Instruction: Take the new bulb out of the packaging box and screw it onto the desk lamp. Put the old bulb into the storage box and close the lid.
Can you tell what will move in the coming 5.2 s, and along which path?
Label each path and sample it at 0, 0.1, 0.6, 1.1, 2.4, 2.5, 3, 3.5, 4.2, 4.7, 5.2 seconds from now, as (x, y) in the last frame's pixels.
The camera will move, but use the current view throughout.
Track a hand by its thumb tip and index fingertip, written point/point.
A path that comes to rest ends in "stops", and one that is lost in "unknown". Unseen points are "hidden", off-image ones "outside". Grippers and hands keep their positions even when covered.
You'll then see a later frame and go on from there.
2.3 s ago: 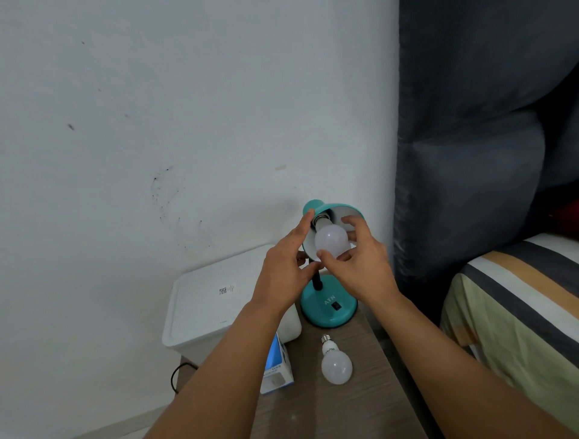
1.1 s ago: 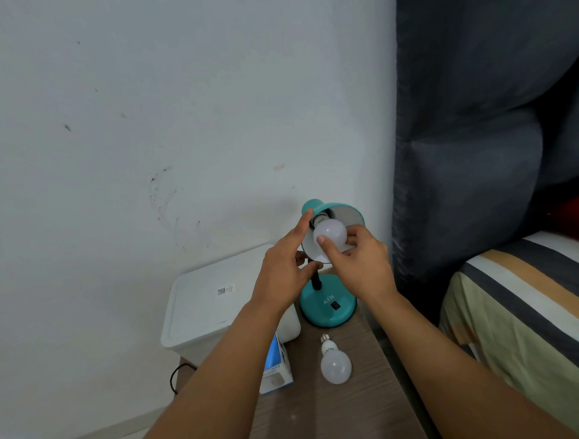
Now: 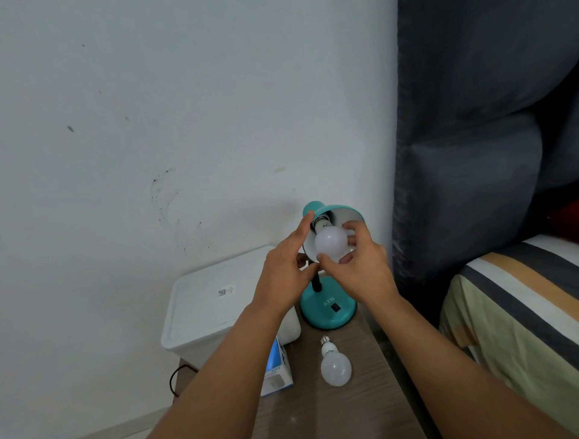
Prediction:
white storage box lid: (223, 293) (223, 293) (223, 293) (223, 293) (223, 293) (223, 293) (223, 293) (223, 293) (227, 292) (223, 285) (236, 340)
left hand: (318, 264)/(313, 209) (320, 264)/(311, 209) (320, 264)/(312, 209) (320, 264)/(312, 209) (320, 263)/(311, 210) (318, 266)/(308, 210) (290, 290)/(268, 244) (202, 345)/(186, 314) (210, 340)/(169, 308) (203, 333)/(158, 299) (212, 415)/(158, 357)
right hand: (318, 254)/(342, 225) (320, 247)/(341, 231) (322, 239)/(340, 234) (322, 243)/(348, 226) (318, 242)/(341, 236) (319, 250)/(341, 235) (336, 275)/(343, 243) (285, 336)/(284, 307) (249, 324)/(277, 265) (251, 315)/(276, 259) (279, 398)/(302, 304)

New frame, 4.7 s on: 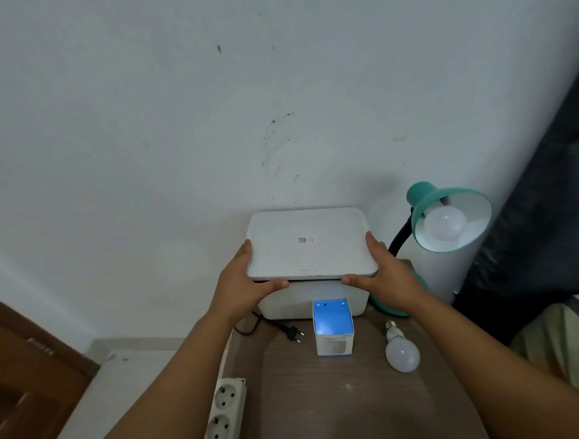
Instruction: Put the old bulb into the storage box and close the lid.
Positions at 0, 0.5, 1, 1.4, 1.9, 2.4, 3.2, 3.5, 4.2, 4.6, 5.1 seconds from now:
white light bulb: (402, 351) (402, 351) (402, 351) (402, 351) (402, 351) (402, 351) (401, 352) (403, 346) (338, 250) (329, 249) (329, 251)
white storage box lid: (309, 243) (329, 296) (348, 428) outside outside stops
left hand: (289, 281)/(247, 237) (302, 356)/(264, 289) outside/(275, 428) outside outside outside (280, 303)/(249, 283) (271, 284)/(258, 272) (269, 285)/(247, 266) stops
right hand: (341, 278)/(367, 231) (378, 362)/(405, 281) outside/(435, 407) outside/(441, 432) outside/(434, 433) outside/(423, 425) (389, 364)/(402, 330) (395, 362)/(402, 326) (331, 261)/(331, 235) (323, 258)/(323, 234) (324, 264)/(324, 237)

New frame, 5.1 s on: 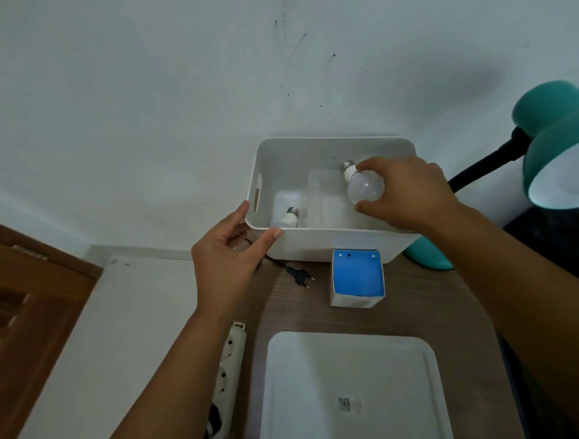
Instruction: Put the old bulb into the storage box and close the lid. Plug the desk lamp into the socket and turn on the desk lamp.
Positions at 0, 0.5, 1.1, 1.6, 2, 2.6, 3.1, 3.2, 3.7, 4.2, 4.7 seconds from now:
white storage box lid: (353, 405) (353, 405) (353, 405) (358, 418) (371, 387) (347, 215) (337, 178) (338, 177) (336, 181) stops
left hand: (278, 233)/(245, 200) (281, 287)/(252, 244) outside/(264, 409) outside/(264, 434) outside/(247, 414) (300, 299)/(245, 226) (295, 229)/(249, 178) (294, 227)/(255, 182) (286, 236)/(251, 189) (232, 332)/(211, 277) (212, 358)/(211, 324)
right hand: (354, 203)/(358, 164) (423, 275)/(441, 223) outside/(436, 411) outside outside/(506, 425) (404, 294)/(449, 223) (384, 233)/(420, 181) (383, 231)/(419, 181) (384, 239)/(416, 187) (299, 320)/(301, 284) (292, 291)/(293, 269)

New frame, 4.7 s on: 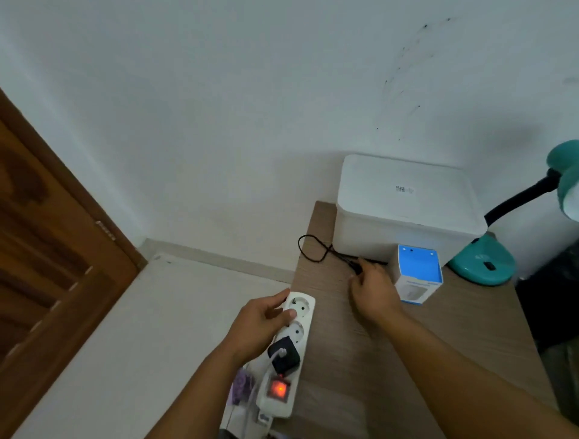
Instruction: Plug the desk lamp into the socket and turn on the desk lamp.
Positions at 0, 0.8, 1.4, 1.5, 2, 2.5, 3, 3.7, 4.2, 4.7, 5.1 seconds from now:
black power plug with cord: (356, 267) (334, 292) (316, 289) (311, 289) (299, 303) stops
left hand: (292, 312)/(290, 288) (291, 315)/(289, 293) (293, 315)/(291, 294) (292, 314)/(290, 293) (293, 315)/(292, 294) (294, 315)/(292, 293) (294, 316)/(293, 293) (292, 314)/(293, 294) (319, 300)/(319, 277) (474, 358)/(463, 319) (482, 325)/(476, 281)
right hand: (355, 276)/(355, 262) (329, 302)/(331, 290) (311, 297)/(309, 285) (307, 297)/(304, 287) (301, 302)/(292, 301) (297, 301)/(291, 301) (300, 305)/(294, 304) (298, 309)/(292, 296) (390, 348)/(384, 316) (520, 371)/(524, 341) (514, 313)/(522, 290)

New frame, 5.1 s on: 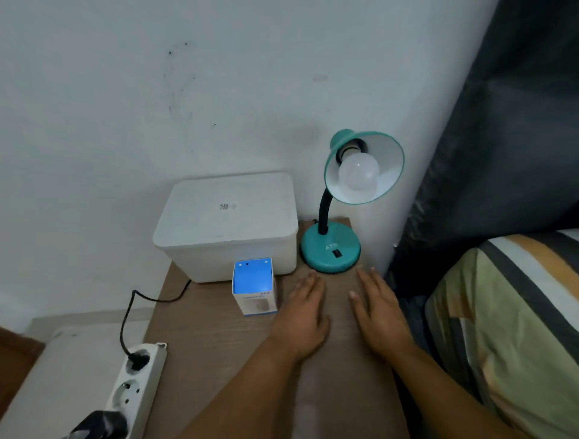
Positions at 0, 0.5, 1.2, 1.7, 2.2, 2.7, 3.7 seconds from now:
left hand: (329, 312)/(321, 271) (347, 298)/(321, 253) (348, 298)/(320, 251) (349, 298)/(322, 250) (349, 296)/(322, 249) (349, 297)/(322, 249) (349, 303)/(320, 253)
right hand: (352, 292)/(361, 267) (337, 274)/(339, 247) (337, 272)/(338, 249) (340, 272)/(339, 247) (339, 272)/(339, 245) (339, 271)/(339, 246) (333, 270)/(336, 245)

